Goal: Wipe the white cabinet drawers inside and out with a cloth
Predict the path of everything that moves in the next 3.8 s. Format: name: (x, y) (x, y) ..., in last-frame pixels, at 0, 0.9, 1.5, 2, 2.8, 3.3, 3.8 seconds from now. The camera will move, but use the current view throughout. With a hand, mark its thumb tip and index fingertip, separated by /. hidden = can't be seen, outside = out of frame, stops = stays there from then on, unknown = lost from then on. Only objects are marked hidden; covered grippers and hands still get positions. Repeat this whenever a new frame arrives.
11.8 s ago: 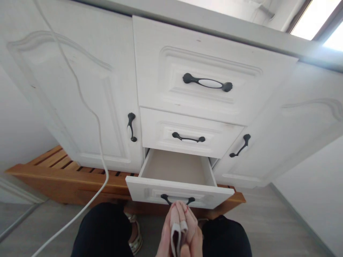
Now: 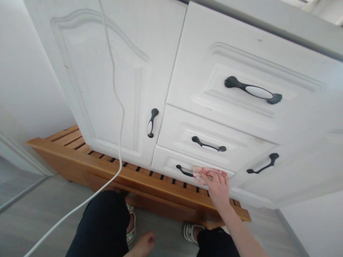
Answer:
pink cloth: (206, 175) (161, 162) (154, 169) (186, 182) (206, 189) (207, 186) (192, 212)
right hand: (211, 181)/(203, 173) (159, 167)/(153, 164) (153, 175)/(151, 171) (186, 186)/(186, 180) (216, 198)/(207, 186) (213, 194)/(209, 184) (195, 215)/(194, 206)

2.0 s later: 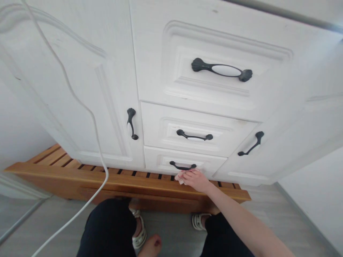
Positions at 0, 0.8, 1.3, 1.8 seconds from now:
pink cloth: (183, 177) (202, 180) (204, 176) (192, 204)
right hand: (183, 181)/(182, 175) (213, 186)/(203, 177) (211, 183)/(206, 174) (195, 206)/(194, 199)

